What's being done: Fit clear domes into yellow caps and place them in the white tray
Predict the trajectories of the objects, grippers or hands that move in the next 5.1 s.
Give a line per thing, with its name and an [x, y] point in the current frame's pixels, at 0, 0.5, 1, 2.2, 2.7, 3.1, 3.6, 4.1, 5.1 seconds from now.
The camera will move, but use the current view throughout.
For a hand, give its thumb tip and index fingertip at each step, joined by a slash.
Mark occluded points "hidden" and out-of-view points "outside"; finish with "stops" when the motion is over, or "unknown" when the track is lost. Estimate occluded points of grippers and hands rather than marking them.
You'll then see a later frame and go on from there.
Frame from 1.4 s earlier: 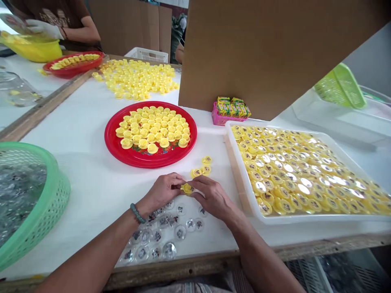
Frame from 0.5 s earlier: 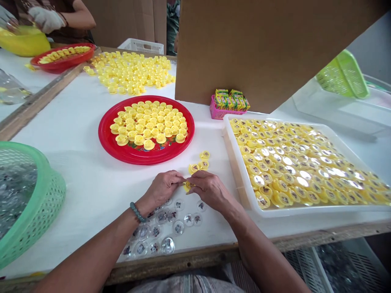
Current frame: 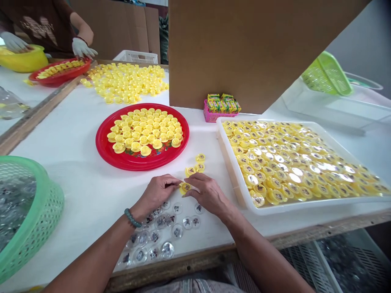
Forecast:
left hand: [179, 185]/[186, 183] [178, 186]/[183, 181] [186, 188]/[182, 187] [186, 188]/[180, 185] [179, 180]/[179, 182] [179, 181]/[180, 181] [186, 187]/[187, 186] [183, 186]/[182, 189] [177, 186]/[185, 183]
right hand: [185, 192]/[182, 182] [185, 193]/[184, 190] [185, 192]/[182, 192] [183, 194]/[183, 186] [183, 193]/[181, 184] [185, 191]/[183, 183] [186, 187]/[186, 179] [184, 192]/[181, 181] [186, 192]/[182, 185]

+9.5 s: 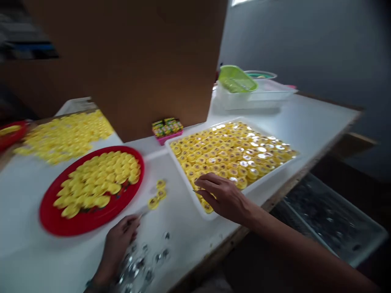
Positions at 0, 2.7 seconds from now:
right hand: [200, 192]/[193, 189] [221, 133]/[218, 127]

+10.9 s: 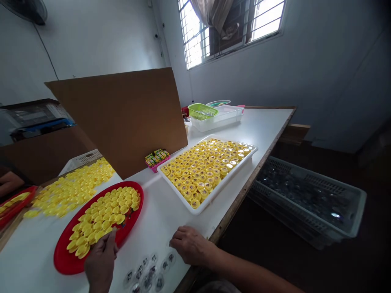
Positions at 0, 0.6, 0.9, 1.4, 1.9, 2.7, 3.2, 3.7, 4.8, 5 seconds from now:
yellow cap: [134, 206] [134, 206] [134, 206] [134, 206] [134, 206] [134, 206] [134, 206] [129, 211] [140, 229] [138, 237]
yellow cap: hidden hidden hidden hidden hidden hidden hidden hidden [146, 219] [145, 227]
small glue tube: hidden [115, 233] [99, 245] [98, 248] [109, 241] [112, 247] [118, 241] [115, 241] [114, 243] [127, 241]
left hand: [119, 230]/[117, 241] [117, 236]/[124, 237] [99, 243]/[109, 249] [93, 247]/[107, 242] [106, 241]/[119, 240] [115, 238]/[120, 245] [120, 238]/[123, 235] [116, 240]/[117, 236] [117, 241]/[120, 239] [130, 246]/[131, 232]
right hand: [178, 248]/[176, 250] [155, 268]/[152, 263] unknown

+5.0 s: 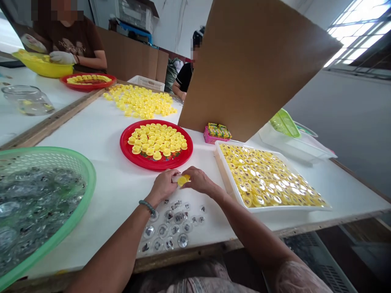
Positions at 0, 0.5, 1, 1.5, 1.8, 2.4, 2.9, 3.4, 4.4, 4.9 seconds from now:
yellow cap: [181, 181] [183, 182] [181, 187] hidden hidden hidden [182, 186] [180, 188] [187, 188] [188, 188]
left hand: [175, 182]/[181, 173] [184, 185]/[182, 181] [180, 190]/[182, 185] [192, 190]/[191, 187] [191, 186]/[191, 184] [194, 183]/[190, 184] [185, 188]/[186, 183] [173, 187]/[181, 178] [184, 186]/[188, 185] [186, 185]/[185, 185]
right hand: [183, 187]/[182, 177] [202, 188]/[196, 178] [202, 206]/[197, 207] [190, 194]/[190, 197] [190, 189]/[191, 189] [188, 190]/[189, 181] [194, 190]/[198, 177] [195, 192]/[199, 177] [189, 190]/[185, 189] [189, 191]/[188, 184]

